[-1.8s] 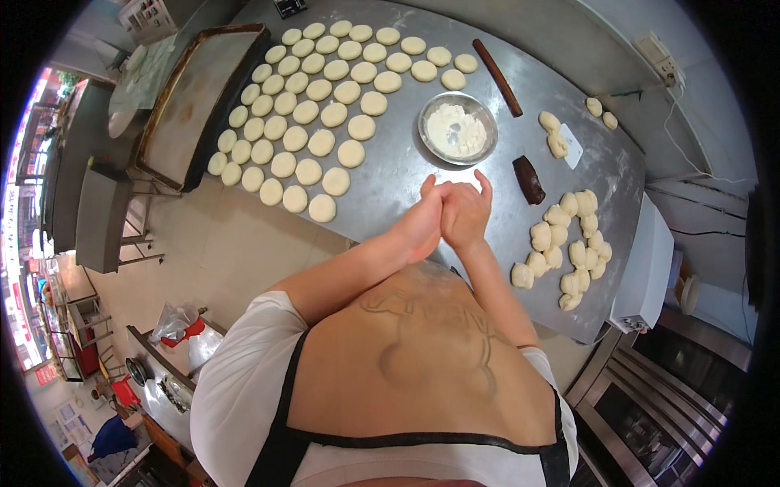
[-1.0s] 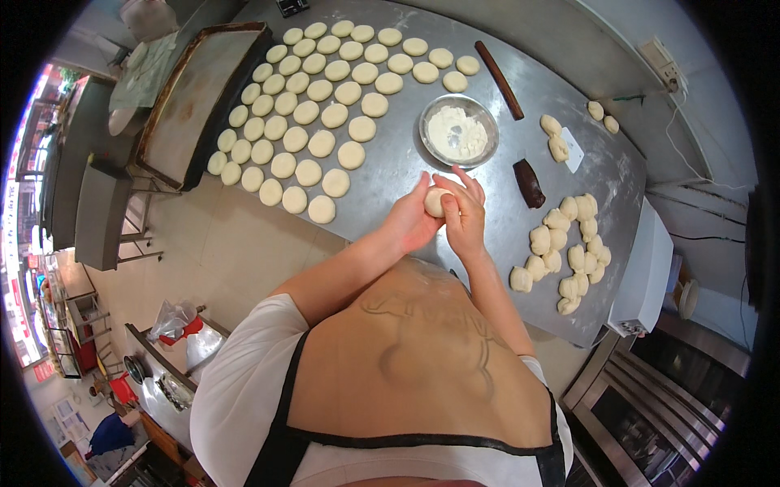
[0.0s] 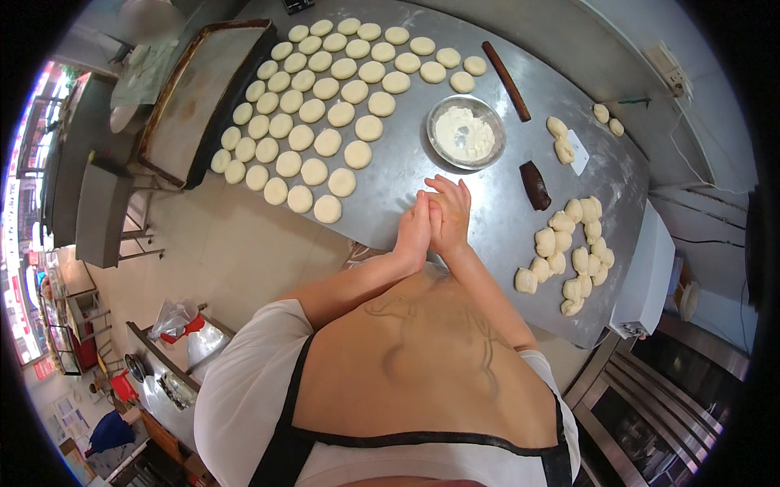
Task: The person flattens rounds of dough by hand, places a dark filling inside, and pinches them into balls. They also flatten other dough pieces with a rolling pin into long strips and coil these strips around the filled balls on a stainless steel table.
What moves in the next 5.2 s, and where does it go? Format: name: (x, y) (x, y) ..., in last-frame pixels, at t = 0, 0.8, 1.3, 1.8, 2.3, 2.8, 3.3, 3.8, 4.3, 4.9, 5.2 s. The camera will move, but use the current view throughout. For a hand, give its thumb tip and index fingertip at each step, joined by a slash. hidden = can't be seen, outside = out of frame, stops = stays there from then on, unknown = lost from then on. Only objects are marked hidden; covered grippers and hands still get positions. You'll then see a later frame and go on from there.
white dough round: hidden hidden hidden (393, 226) (393, 223) (388, 222) (422, 98) stops
white dough piece: (564, 150) (564, 150) (564, 150) (564, 150) (564, 150) (564, 150) (564, 150) (557, 146) (591, 169) (493, 210) (476, 194)
steel bowl of flour: (466, 131) (466, 131) (466, 131) (466, 131) (466, 131) (470, 131) (481, 149) stops
left hand: (418, 191)/(439, 199) (420, 190)/(404, 159) (429, 202)/(424, 172) (393, 230)/(383, 214) (409, 194)/(401, 176) (386, 223)/(378, 211) (422, 94)/(405, 87) (404, 200)/(407, 184) (493, 197)/(500, 202) (488, 204)/(498, 193) (481, 194)/(491, 181)
right hand: (429, 206)/(422, 190) (477, 217)/(487, 198) (472, 224)/(481, 211) (457, 229)/(460, 221) (459, 231)/(461, 227) (468, 165)/(454, 173) (496, 203)/(487, 212) (552, 146)/(562, 154) (575, 170)/(593, 162) (505, 199)/(496, 184) (506, 204)/(508, 174)

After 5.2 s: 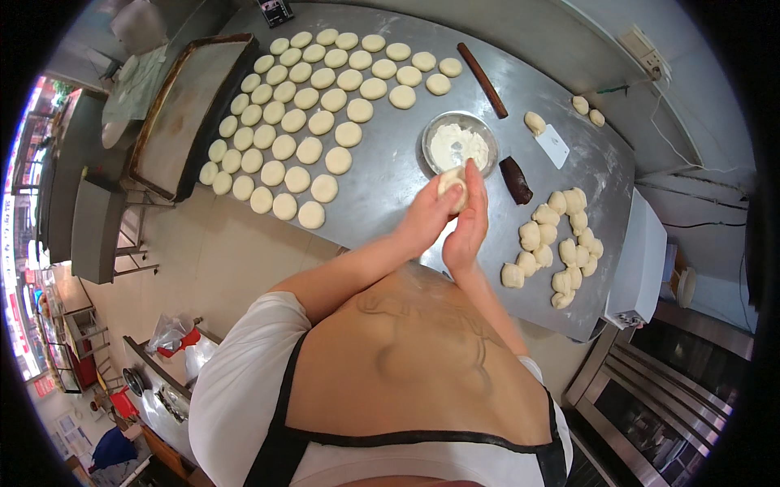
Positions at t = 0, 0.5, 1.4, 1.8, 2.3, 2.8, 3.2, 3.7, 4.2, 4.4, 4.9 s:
white dough piece: (452, 189) (468, 202) (429, 210) (425, 212) (391, 214) (403, 226) (412, 234) (418, 219) (422, 225) (427, 223) (404, 235)
pinch of dark filling paste: hidden hidden hidden hidden hidden hidden (441, 217) (458, 219) (480, 209) (460, 206) (422, 234)
left hand: (459, 190)/(469, 176) (460, 203)/(471, 185) (439, 200)/(450, 199) (408, 182)/(439, 189) (403, 206)/(406, 202) (409, 244)/(416, 204) (415, 241)/(420, 202) (420, 201)/(430, 204) (420, 210)/(434, 212) (425, 204)/(440, 209) (408, 219)/(419, 224)
right hand: (483, 197)/(485, 168) (482, 196)/(469, 175) (449, 199)/(438, 176) (434, 191)/(417, 182) (451, 193)/(446, 192) (421, 211)/(427, 210) (441, 211)/(441, 224) (463, 195)/(456, 213) (488, 195)/(473, 200) (452, 204)/(449, 196) (413, 232)/(412, 226)

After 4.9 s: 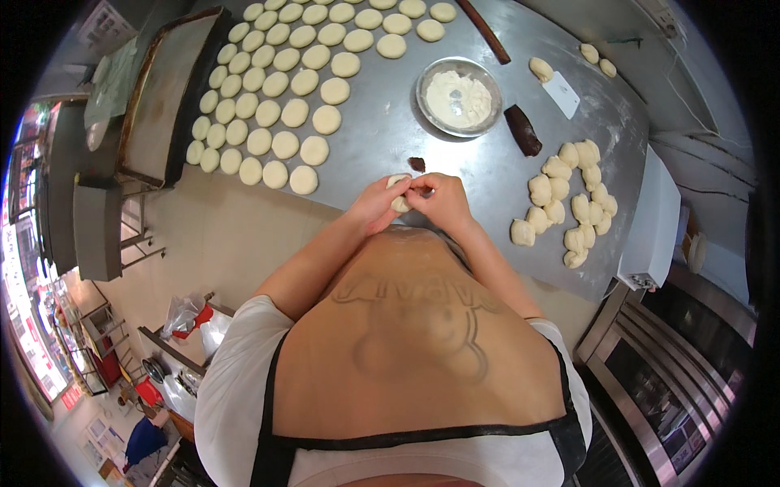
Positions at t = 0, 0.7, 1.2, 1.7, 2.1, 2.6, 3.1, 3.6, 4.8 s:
white dough piece: (400, 194) (396, 181) (404, 175) (431, 178) (437, 165) (426, 152) (446, 151) (421, 154) (440, 128)
pinch of dark filling paste: (420, 191) (439, 175) (454, 163) (432, 175) hidden hidden hidden hidden hidden
left hand: (404, 176)/(416, 180) (383, 155)/(409, 163) (405, 160)/(418, 162) (433, 170)/(451, 160) (448, 167)/(457, 147) (434, 155)/(447, 140) (427, 140)/(439, 130) (417, 135)/(435, 139) (428, 111)/(448, 120)
right hand: (410, 190)/(409, 183) (416, 171)/(413, 166) (465, 150)/(462, 151) (441, 175)/(440, 145) (454, 157)/(435, 151) (440, 149)/(424, 139) (439, 138)/(430, 134) (424, 143)/(418, 129) (431, 129)/(430, 109)

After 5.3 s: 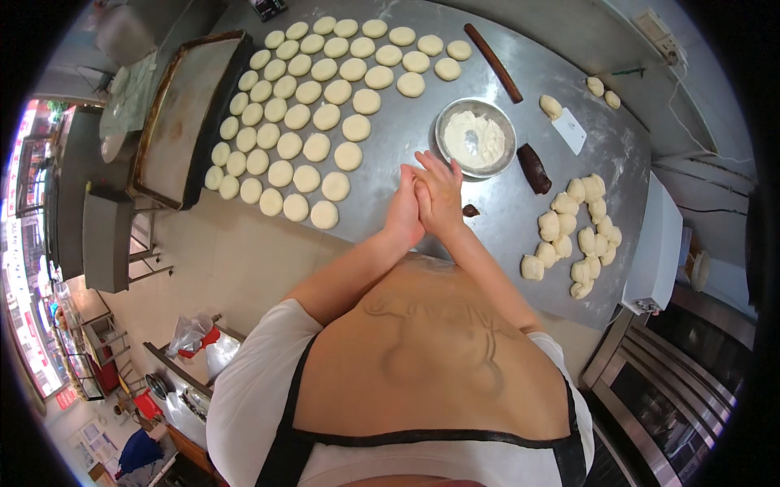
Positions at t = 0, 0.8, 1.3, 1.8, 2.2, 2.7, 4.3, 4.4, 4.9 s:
white dough piece: hidden hidden (368, 197) (388, 205) (396, 215) hidden (407, 110) stops
dark filling paste log: (534, 168) (534, 168) (534, 168) (534, 168) (534, 168) (534, 168) (514, 198) (498, 200) (487, 215)
small dark paste lump: (470, 211) hidden hidden hidden hidden hidden (511, 220) (523, 218) hidden
left hand: (404, 167)/(435, 171) (414, 190)/(407, 160) (426, 191)/(418, 157) (391, 217)/(378, 205) (408, 201)/(393, 197) (415, 194)/(407, 170) (462, 223)/(472, 212) (460, 223)/(470, 200) (477, 240)/(490, 191)
right hand: (421, 186)/(416, 168) (466, 207)/(472, 184) (459, 201)/(462, 183) (449, 208)/(454, 195) (457, 216)/(460, 207) (459, 216)/(461, 208) (506, 209)/(525, 195) (494, 212)/(508, 191) (496, 208)/(501, 188)

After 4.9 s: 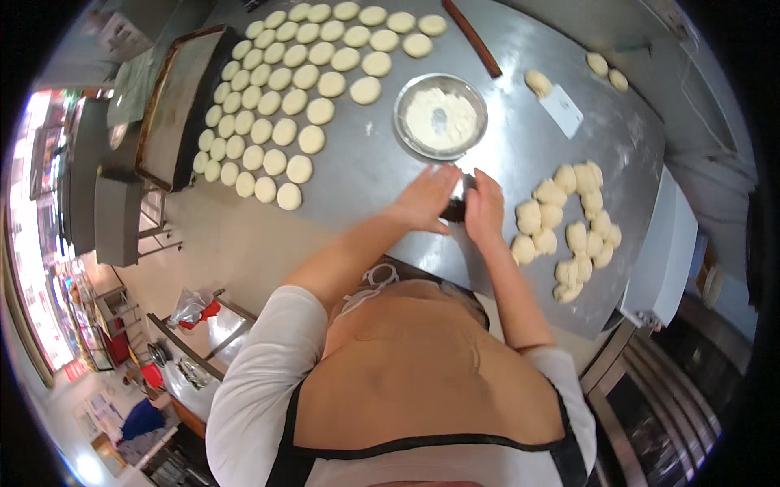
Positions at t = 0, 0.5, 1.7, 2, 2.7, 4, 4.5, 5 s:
dark filling paste log: (458, 201) hidden (426, 212) (420, 222) (414, 238) (370, 232) (411, 231) (411, 231)
left hand: (445, 227)/(460, 174) (440, 224)/(453, 198) (421, 207)/(428, 174) (404, 222)/(402, 188) (412, 280)/(428, 245) (366, 241)/(393, 252) (464, 239)/(478, 244) (433, 145)/(456, 151)
right hand: (466, 193)/(475, 172) (422, 221)/(448, 191) (446, 217)/(459, 194) (443, 235)/(459, 212) (440, 273)/(457, 251) (429, 201)/(436, 199) (428, 124)/(443, 91) (456, 161)/(464, 142)

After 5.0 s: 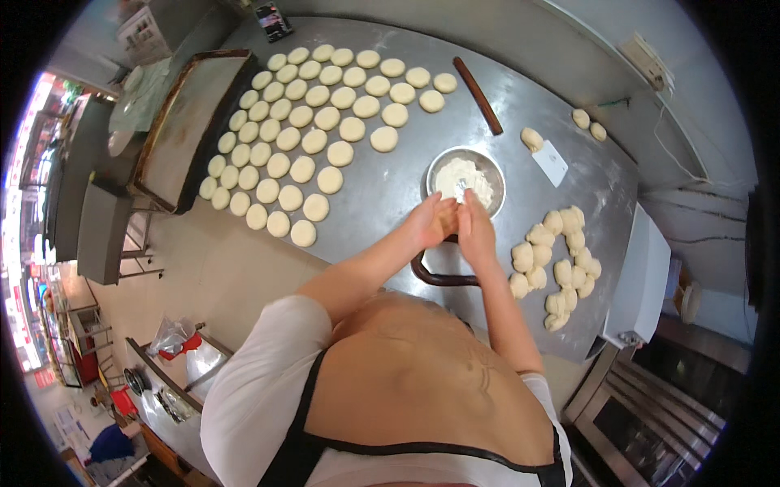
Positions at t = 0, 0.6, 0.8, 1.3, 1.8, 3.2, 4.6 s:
white dough piece: (531, 139) (527, 139) (524, 137) (476, 201) (487, 245) hidden (467, 311)
left hand: (439, 194)/(457, 200) (434, 225)/(444, 229) (407, 243)/(415, 245) (433, 214)/(445, 216) (490, 237)/(500, 230) (480, 243)/(474, 234) (463, 311)/(471, 274)
right hand: (462, 208)/(466, 192) (522, 144)/(533, 129) (521, 133)/(526, 125) (482, 190)/(470, 189) (495, 232)/(485, 220) (483, 256)/(472, 250) (476, 283)/(480, 282)

